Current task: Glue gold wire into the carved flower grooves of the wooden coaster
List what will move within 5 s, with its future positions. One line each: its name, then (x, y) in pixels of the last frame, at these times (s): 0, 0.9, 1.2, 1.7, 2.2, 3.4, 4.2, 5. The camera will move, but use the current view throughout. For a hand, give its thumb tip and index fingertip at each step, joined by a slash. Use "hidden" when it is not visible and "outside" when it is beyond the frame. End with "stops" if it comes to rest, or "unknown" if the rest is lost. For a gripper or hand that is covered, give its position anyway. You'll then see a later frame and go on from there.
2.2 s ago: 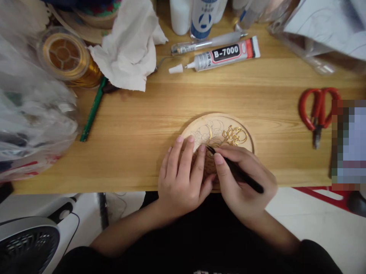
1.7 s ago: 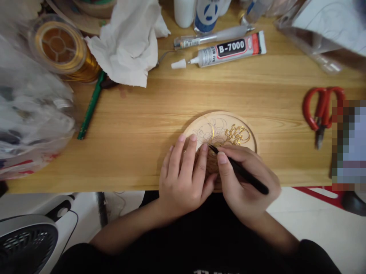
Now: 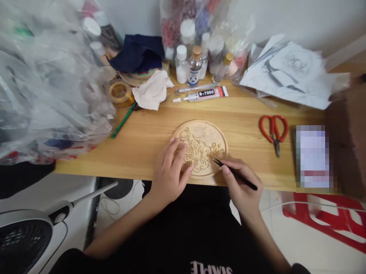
black tweezers: (236, 174) (243, 172) (241, 172) (240, 172) (239, 171) hidden hidden (241, 113)
round wooden coaster with gold flower pattern: (200, 149) (198, 157) stops
left hand: (189, 165)/(188, 145) (197, 161)/(196, 142) (201, 163)/(195, 143) (200, 167)/(197, 146) (202, 168)/(199, 147) (195, 163)/(188, 138) (193, 161)/(189, 141) (197, 171)/(195, 148)

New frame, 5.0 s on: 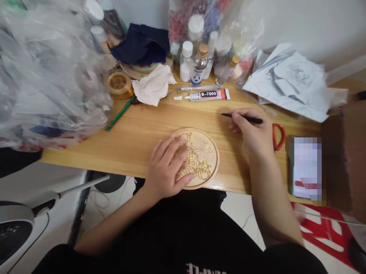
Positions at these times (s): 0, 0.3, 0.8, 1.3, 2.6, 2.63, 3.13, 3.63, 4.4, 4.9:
black tweezers: (242, 118) (244, 118) (230, 117) (229, 121) hidden hidden (226, 116) stops
B-7000 glue tube: (209, 94) (209, 94) (209, 94) (209, 94) (201, 109) (200, 112) (228, 99) (241, 113) (253, 108) (249, 112)
small white glue cap: (178, 98) (178, 98) (178, 98) (178, 98) (177, 115) (178, 118) (188, 118) (199, 119) (180, 113) (180, 113)
left hand: (192, 172)/(192, 148) (198, 181)/(194, 151) (198, 180)/(194, 149) (194, 174)/(192, 150) (176, 143)/(175, 117) (179, 138)/(176, 110) (208, 114)/(208, 99) (205, 121)/(210, 103) (190, 149)/(191, 133) (199, 178)/(196, 145)
right hand: (231, 114)/(230, 114) (229, 115)/(230, 115) (225, 121)/(225, 112) (232, 121)/(227, 116) (202, 110)/(193, 107) (201, 112)/(192, 109) (242, 93)/(238, 81) (255, 90)/(240, 107) (269, 89)/(258, 101) (260, 94)/(255, 105)

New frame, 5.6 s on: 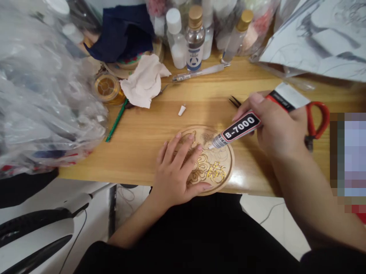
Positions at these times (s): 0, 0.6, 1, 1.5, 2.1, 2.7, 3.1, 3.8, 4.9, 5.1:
B-7000 glue tube: (242, 126) (235, 129) (236, 130) (237, 128) (236, 128) (236, 127) (236, 126) (238, 124) (243, 120) (240, 122)
left hand: (213, 186)/(201, 146) (212, 183)/(201, 147) (211, 180)/(202, 147) stops
right hand: (246, 94)/(239, 117) (235, 103)/(233, 120) (235, 106)/(235, 120) (237, 105)/(235, 118) (238, 105)/(235, 119) (238, 104)/(239, 118) (238, 104)/(237, 118) (243, 100)/(241, 114) (250, 95)/(248, 109) (246, 97)/(243, 113)

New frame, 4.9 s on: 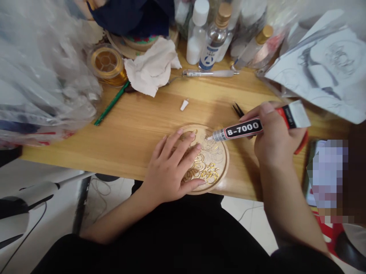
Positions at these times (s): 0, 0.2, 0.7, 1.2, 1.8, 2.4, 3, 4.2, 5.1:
B-7000 glue tube: (249, 126) (246, 128) (247, 127) (262, 122) (269, 119) (278, 114) (282, 115) (282, 108) (225, 92)
small white glue cap: (184, 105) (184, 105) (184, 105) (184, 105) (184, 105) (220, 120) (268, 125) (241, 112) (196, 92)
left hand: (205, 179)/(200, 147) (204, 178)/(200, 147) (203, 178)/(199, 147) (204, 178)/(200, 147) (173, 101)/(174, 98) (231, 126)/(233, 119) (290, 137)/(311, 124) (254, 117)/(263, 109) (208, 97)/(217, 90)
right hand: (261, 104)/(255, 117) (257, 105)/(249, 120) (263, 102)/(253, 118) (282, 92)/(264, 113) (306, 89)/(273, 110) (317, 79)/(295, 108) (317, 80)/(305, 106) (339, 71)/(300, 103) (257, 105)/(256, 108)

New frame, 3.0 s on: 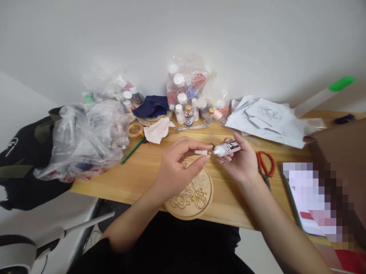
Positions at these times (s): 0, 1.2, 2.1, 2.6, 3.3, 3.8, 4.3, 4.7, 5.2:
black tweezers: (214, 147) (214, 147) (214, 147) (219, 149) (219, 150) (214, 147) (218, 148) (217, 169) (215, 176)
B-7000 glue tube: (230, 148) (230, 143) (202, 137) stops
small white glue cap: (201, 152) (196, 148) (182, 139) (177, 136) stops
left hand: (207, 156)/(210, 150) (200, 150)/(202, 146) (190, 141)/(196, 136) (190, 199)/(188, 175) (199, 208)/(191, 176) (202, 217)/(190, 177) (203, 220)/(190, 176) (201, 217)/(190, 176) (200, 212)/(190, 175)
right hand: (231, 130)/(228, 142) (237, 127)/(229, 141) (218, 143)/(218, 145) (219, 153)/(215, 150) (219, 153)/(214, 149) (212, 146)/(211, 142) (221, 143)/(215, 138) (223, 184)/(212, 158) (217, 176)/(213, 171)

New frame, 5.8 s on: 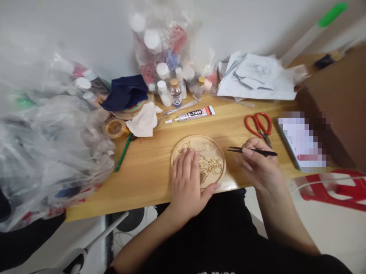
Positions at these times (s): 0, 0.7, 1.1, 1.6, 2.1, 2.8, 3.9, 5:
black tweezers: (253, 151) (224, 164) (221, 164) (217, 164) (216, 163) (216, 165) (218, 162) (216, 159)
left hand: (216, 182)/(198, 151) (202, 198)/(201, 159) (203, 195)/(200, 159) stops
right hand: (243, 149)/(248, 148) (211, 161)/(211, 151) (209, 161)/(209, 154) (206, 160)/(206, 153) (205, 159)/(205, 153) (206, 160)/(204, 154) (208, 159)/(205, 151) (207, 157)/(202, 152)

